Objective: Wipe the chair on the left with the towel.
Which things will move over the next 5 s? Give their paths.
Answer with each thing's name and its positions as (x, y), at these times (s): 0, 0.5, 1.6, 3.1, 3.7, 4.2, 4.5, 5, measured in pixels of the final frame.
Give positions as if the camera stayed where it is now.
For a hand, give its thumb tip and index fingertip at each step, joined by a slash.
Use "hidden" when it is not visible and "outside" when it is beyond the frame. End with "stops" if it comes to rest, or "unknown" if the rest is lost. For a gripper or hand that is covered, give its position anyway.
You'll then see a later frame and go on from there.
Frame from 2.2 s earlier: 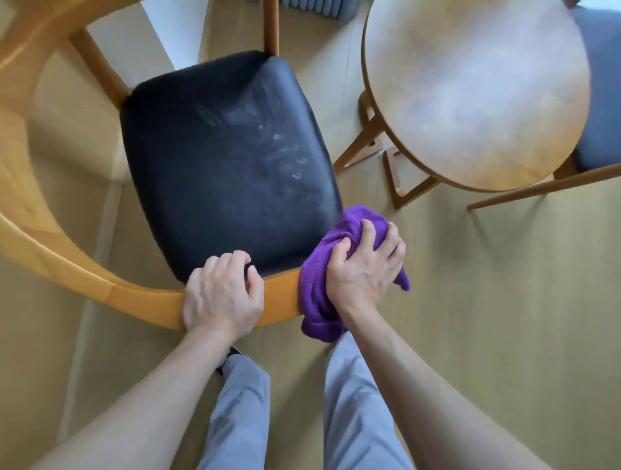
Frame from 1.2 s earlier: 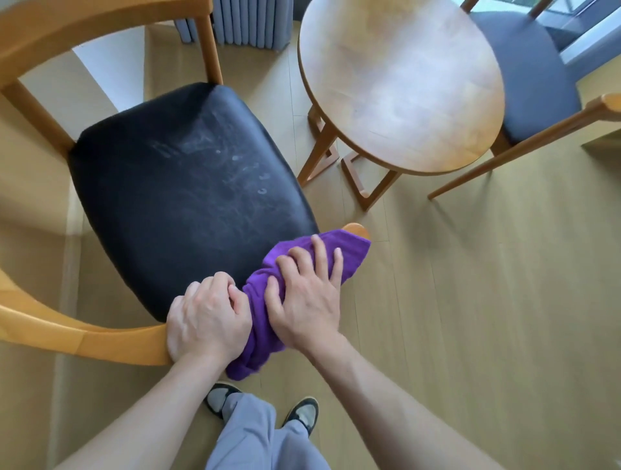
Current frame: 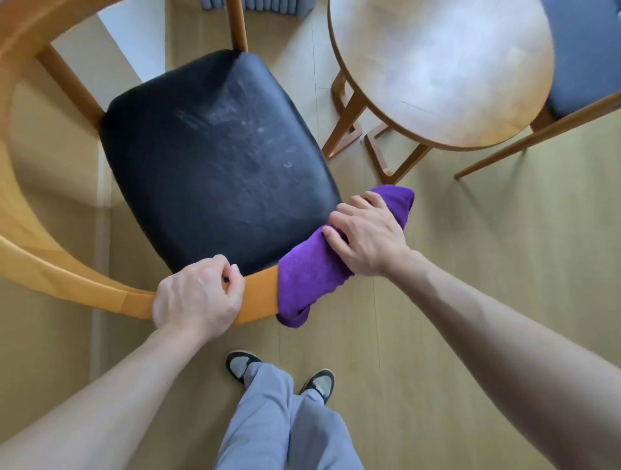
purple towel: (335, 252) (298, 273) (291, 281) (249, 300) (242, 301) (188, 306) (235, 301) (240, 295)
left hand: (234, 263)/(225, 285) (234, 265)/(224, 284) (223, 260)/(221, 277) (105, 270)/(70, 279) (109, 265)/(78, 276) (109, 262)/(85, 270) stops
right hand: (328, 223)/(345, 234) (292, 246)/(297, 254) (272, 285)/(279, 266) (227, 265)/(233, 279) (226, 275)/(247, 284) (147, 285)/(164, 296) (221, 272)/(229, 281) (199, 274)/(205, 281)

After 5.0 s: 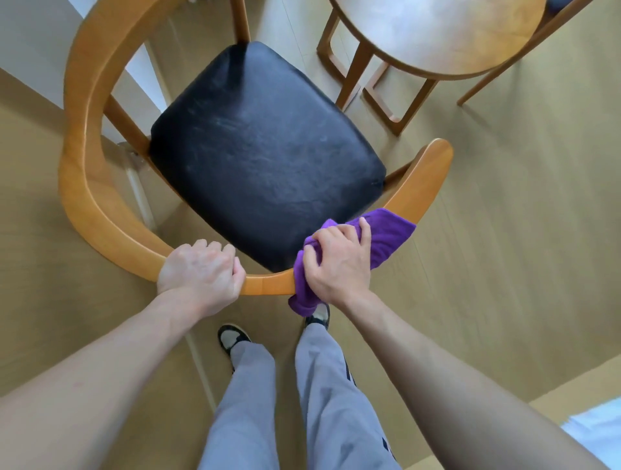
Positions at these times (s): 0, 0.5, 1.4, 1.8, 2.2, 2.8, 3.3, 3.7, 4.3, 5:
purple towel: (347, 254) (355, 249) (344, 256) (300, 275) (350, 257) (284, 272) (259, 276) (282, 269) (186, 266) (174, 264)
left hand: (241, 259)/(221, 269) (241, 260)/(222, 272) (215, 250)/(193, 257) (214, 249)/(193, 253) (212, 250)/(193, 255) (212, 248)/(196, 250) (204, 249)/(195, 249) (162, 219)/(147, 227) (146, 219)/(157, 223) (116, 211)/(134, 198)
right hand: (311, 246)/(313, 252) (334, 234)/(338, 244) (325, 237)/(330, 249) (262, 262)/(274, 279) (314, 236)/(333, 253) (275, 306)/(287, 265) (245, 295)/(253, 282) (302, 290)/(291, 269) (176, 287)/(181, 266) (164, 289)/(169, 264)

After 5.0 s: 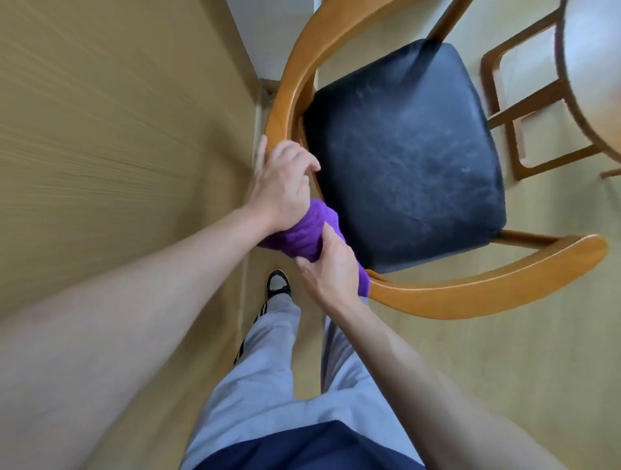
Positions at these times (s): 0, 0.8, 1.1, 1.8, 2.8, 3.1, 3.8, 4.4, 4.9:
purple towel: (315, 240) (306, 222) (294, 194) (291, 192) (281, 184) (286, 180) (289, 151) (292, 145) (324, 58)
left hand: (297, 181)/(312, 174) (296, 195)/(269, 185) (285, 150)/(273, 143) (294, 195)/(258, 166) (287, 172)/(265, 146) (288, 147)/(272, 123) (292, 131)/(273, 97) (296, 128)/(271, 79) (329, 59)/outside
right hand: (302, 257)/(310, 238) (355, 257)/(310, 236) (325, 229)/(308, 194) (324, 252)/(319, 236) (305, 239)/(318, 245) (284, 192)/(310, 206) (324, 129)/(311, 128) (382, 23)/(372, 13) outside

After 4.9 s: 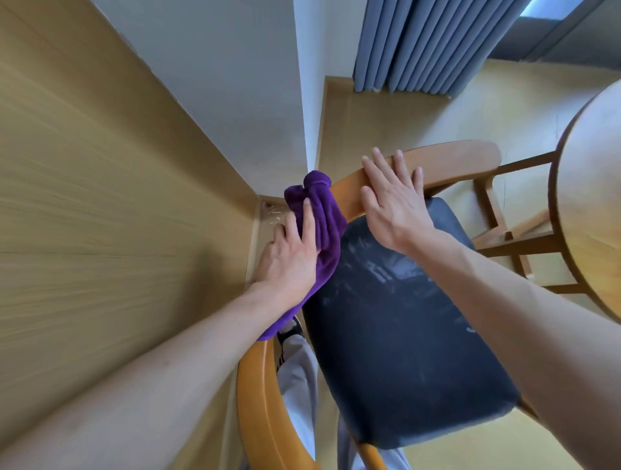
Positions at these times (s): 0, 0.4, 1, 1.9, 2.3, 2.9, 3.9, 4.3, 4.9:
purple towel: (310, 247) (304, 239) (328, 224) (355, 191) (353, 201) (402, 173) (427, 173) (430, 167) (431, 170)
left hand: (316, 244)/(305, 198) (299, 268)/(286, 219) (331, 236)/(319, 185) (383, 201)/(393, 156) (344, 228)/(322, 176) (445, 186)/(444, 129) (381, 202)/(364, 153) (375, 204)/(362, 149) (371, 202)/(361, 150)
right hand: (368, 185)/(366, 157) (370, 184)/(368, 156) (372, 183)/(366, 155) (427, 170)/(436, 127) (454, 170)/(476, 134) (478, 163)/(476, 131) (412, 159)/(415, 146) (459, 132)/(454, 148) (440, 139)/(441, 140)

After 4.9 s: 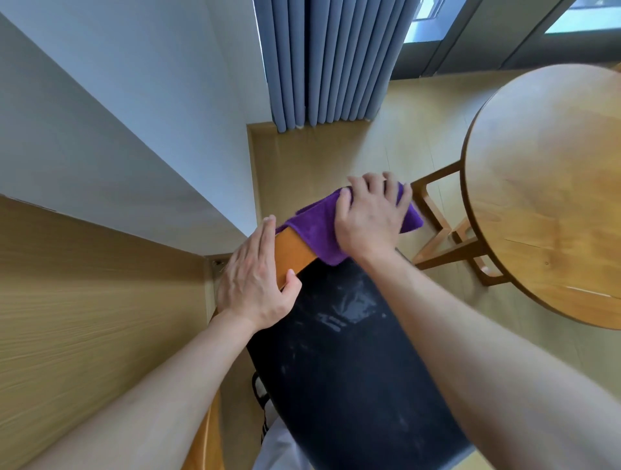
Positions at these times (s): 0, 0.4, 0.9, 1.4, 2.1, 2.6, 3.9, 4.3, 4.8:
purple towel: (347, 219) (341, 221) (344, 220) (340, 225) (347, 230) (288, 268) (298, 259) (273, 283) (258, 305)
left hand: (293, 270)/(270, 218) (293, 269)/(276, 218) (294, 268)/(282, 226) (299, 272)/(281, 221) (295, 270)/(278, 227) (230, 323)/(217, 310) (276, 304)/(255, 254) (220, 327)/(204, 296) (233, 389)/(207, 318)
right hand: (345, 191)/(349, 187) (350, 210)/(343, 183) (329, 233)/(328, 215) (331, 227)/(323, 200) (351, 203)/(353, 181) (295, 271)/(286, 232) (317, 285)/(307, 236) (297, 282)/(328, 263) (256, 317)/(280, 335)

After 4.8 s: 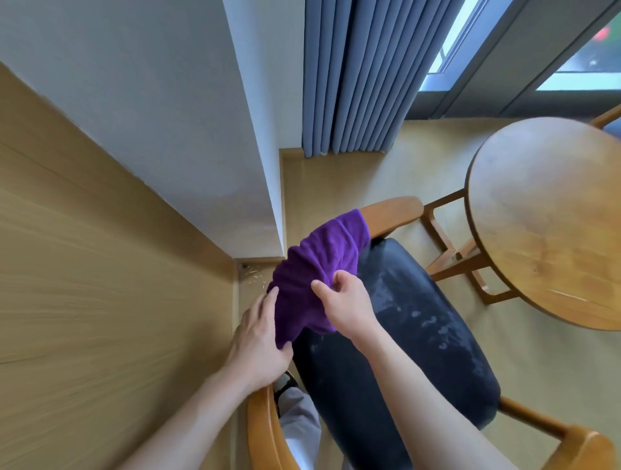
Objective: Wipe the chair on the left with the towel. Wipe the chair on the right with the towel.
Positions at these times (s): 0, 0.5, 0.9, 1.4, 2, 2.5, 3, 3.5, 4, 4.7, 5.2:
purple towel: (315, 273) (397, 342) outside hidden outside outside outside outside outside outside outside
left hand: (290, 339)/(274, 283) (381, 359)/(390, 328) outside unknown
right hand: (315, 280)/(335, 292) (449, 329)/(441, 334) outside unknown

